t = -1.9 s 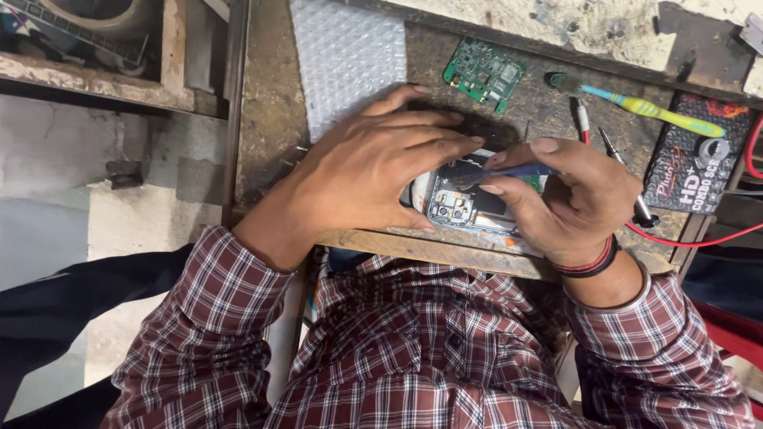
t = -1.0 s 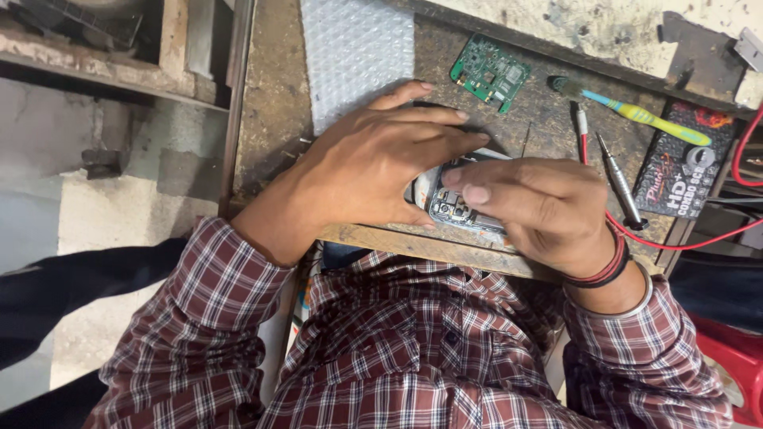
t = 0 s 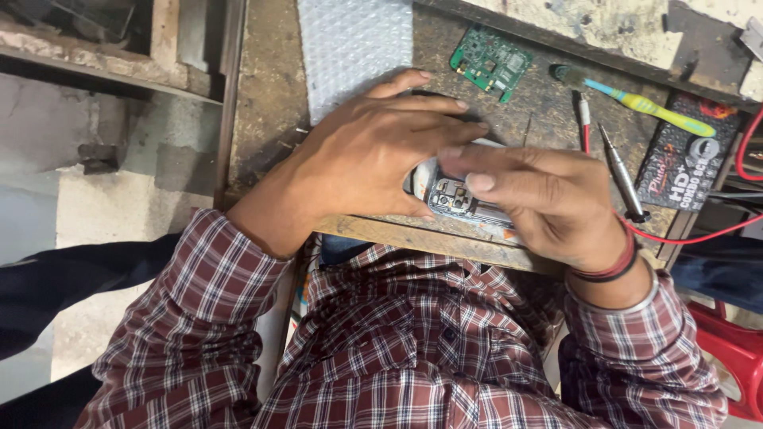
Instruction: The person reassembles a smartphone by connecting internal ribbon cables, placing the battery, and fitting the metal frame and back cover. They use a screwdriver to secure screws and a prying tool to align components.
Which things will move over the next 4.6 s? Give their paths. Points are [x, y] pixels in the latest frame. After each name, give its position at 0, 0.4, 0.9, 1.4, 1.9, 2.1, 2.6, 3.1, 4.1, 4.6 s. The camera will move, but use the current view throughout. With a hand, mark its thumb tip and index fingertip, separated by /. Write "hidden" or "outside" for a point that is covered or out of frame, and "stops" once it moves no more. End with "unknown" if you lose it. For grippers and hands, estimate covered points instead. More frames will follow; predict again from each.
blue precision screwdriver: [467, 179] [461, 173] [475, 167] outside outside outside [600, 40] [544, 72] [535, 96] [535, 96]
opened smartphone: [479, 193] [478, 192] [491, 191] [507, 186] [511, 188] [511, 187] [503, 186] stops
left hand: [424, 224]/[479, 133] [423, 223]/[479, 129] [423, 219]/[481, 116] [430, 215]/[485, 120] [454, 196]/[480, 119] [461, 176]/[470, 123] [445, 101]/[444, 45] [440, 108]/[435, 88] [434, 106]/[429, 88] [435, 104]/[428, 89]
right hand: [479, 183]/[478, 167] [469, 184]/[474, 159] [478, 177]/[506, 140] outside outside outside [600, 19]/outside [536, 63]/[597, 53] [515, 95]/[590, 79] [514, 95]/[592, 77]

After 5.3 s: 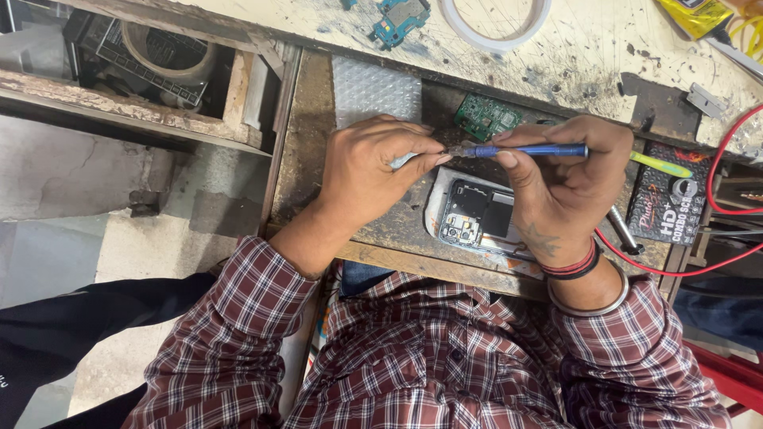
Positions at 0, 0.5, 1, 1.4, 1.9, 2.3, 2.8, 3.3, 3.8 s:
blue precision screwdriver: [520, 150] [513, 158] [514, 153] [513, 150] [572, 137] [555, 193] [540, 215] [531, 217] [500, 237]
left hand: [442, 158]/[435, 145] [443, 157]/[433, 146] [450, 160]/[440, 150] [448, 154]/[442, 144] [446, 153]/[445, 146] [455, 196]/[457, 194] [453, 214]/[458, 208] stops
right hand: [503, 151]/[561, 135] [495, 164]/[548, 141] [496, 157]/[551, 135] [497, 151]/[546, 138] [548, 136]/[617, 118] [536, 198]/[598, 162] [523, 223]/[565, 189] [521, 227]/[561, 194] [510, 242]/[515, 230]

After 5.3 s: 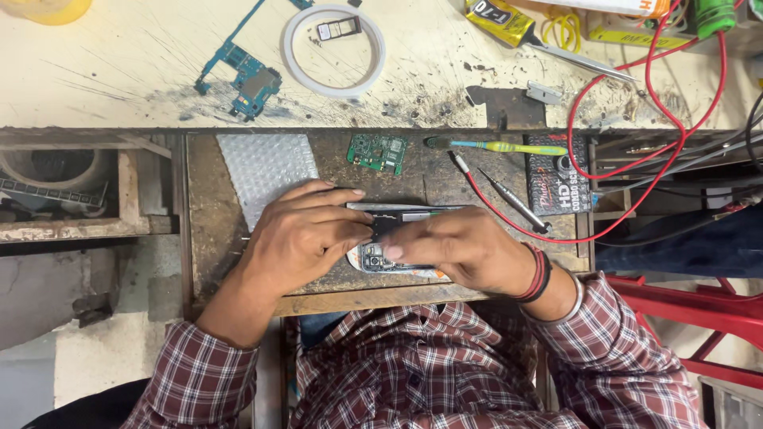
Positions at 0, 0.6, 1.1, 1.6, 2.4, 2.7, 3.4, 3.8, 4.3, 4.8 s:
blue precision screwdriver: hidden hidden hidden hidden [375, 224] [377, 230] [401, 225] [417, 216] [414, 220] [408, 224]
left hand: [360, 239]/[364, 236] [358, 237]/[362, 234] [359, 235]/[360, 232] [358, 234]/[359, 231] [355, 234]/[357, 228] [354, 235]/[357, 231] [358, 234]/[355, 226] [358, 228]/[350, 216] [363, 228]/[353, 216] [364, 225]/[358, 215]
right hand: [410, 260]/[395, 247] [405, 257]/[390, 240] [396, 260]/[383, 235] [393, 259]/[379, 236] [392, 257]/[378, 236] [394, 258]/[379, 241] [398, 242]/[398, 209] [413, 223]/[445, 202] [407, 223]/[443, 208] [403, 230]/[441, 216]

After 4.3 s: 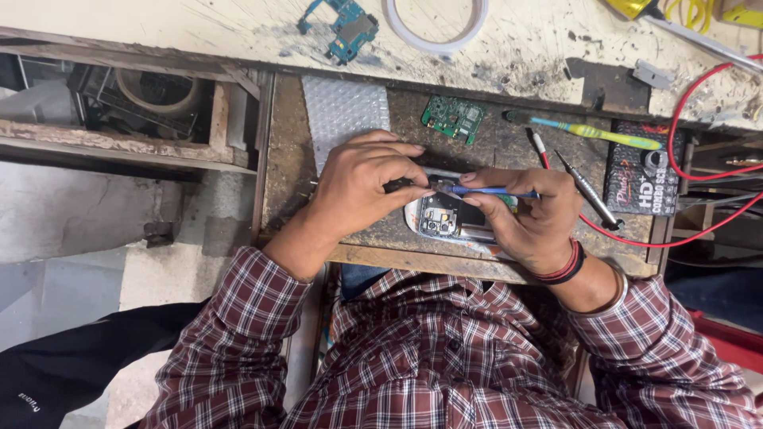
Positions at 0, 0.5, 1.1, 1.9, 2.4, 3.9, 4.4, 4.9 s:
blue precision screwdriver: [483, 191] [476, 194] [527, 195] [494, 228] [471, 238] hidden hidden hidden
left hand: [426, 193]/[419, 180] [427, 191]/[422, 180] [435, 213]/[440, 173] [439, 218]/[443, 187] [439, 218]/[444, 186] [430, 213]/[434, 184] stops
right hand: [474, 194]/[518, 182] [468, 200]/[513, 191] [509, 205]/[564, 180] [484, 243]/[510, 203] [484, 257]/[477, 245] [472, 250]/[465, 238] [475, 247]/[464, 244] [465, 245]/[455, 238]

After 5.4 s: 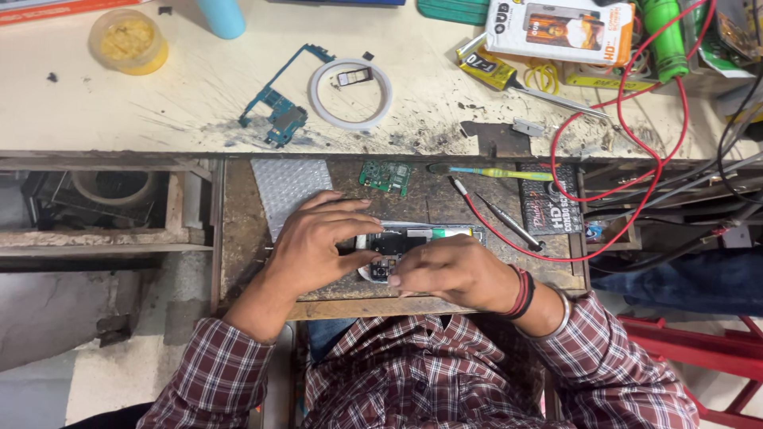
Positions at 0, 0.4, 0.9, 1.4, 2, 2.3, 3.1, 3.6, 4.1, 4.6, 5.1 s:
blue precision screwdriver: hidden hidden hidden [469, 208] [395, 56] [390, 55] [426, 161] [396, 183] stops
bubble wrap sheet: [291, 191] [291, 191] [291, 191] [291, 191] [291, 191] [291, 191] [269, 177] [266, 189] stops
left hand: [378, 260]/[377, 231] [379, 263]/[379, 232] [383, 264]/[379, 233] [385, 258]/[384, 231] [388, 249]/[384, 228] [390, 246]/[385, 225] [346, 195]/[338, 178] [359, 214]/[342, 190] [353, 208]/[343, 200] stops
right hand: [414, 288]/[401, 284] [413, 293]/[406, 284] [411, 295]/[403, 279] [460, 212]/[483, 191] [380, 52]/[411, 36] [375, 45]/[406, 30] [428, 160]/[457, 145] [401, 186]/[422, 170] stops

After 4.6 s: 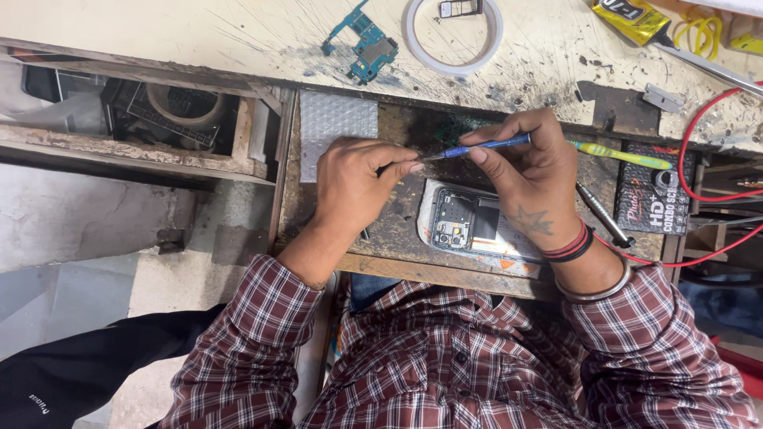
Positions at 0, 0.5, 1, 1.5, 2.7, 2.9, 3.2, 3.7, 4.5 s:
blue precision screwdriver: [475, 147] [480, 146] [512, 170] [509, 178] [492, 194] [483, 190] hidden hidden hidden
left hand: [419, 167]/[412, 156] [417, 166]/[413, 155] [415, 166]/[427, 164] [435, 191]/[436, 189] [434, 191]/[435, 188] [432, 189]/[433, 188] [426, 190]/[429, 190] [427, 190]/[426, 185] [420, 178]/[423, 170]
right hand: [477, 149]/[503, 134] [482, 147]/[509, 131] [494, 175]/[530, 132] [495, 182]/[522, 141] [487, 204]/[489, 172] [482, 200]/[486, 171] [482, 201]/[479, 169] [475, 201]/[473, 172] [469, 194]/[469, 158]

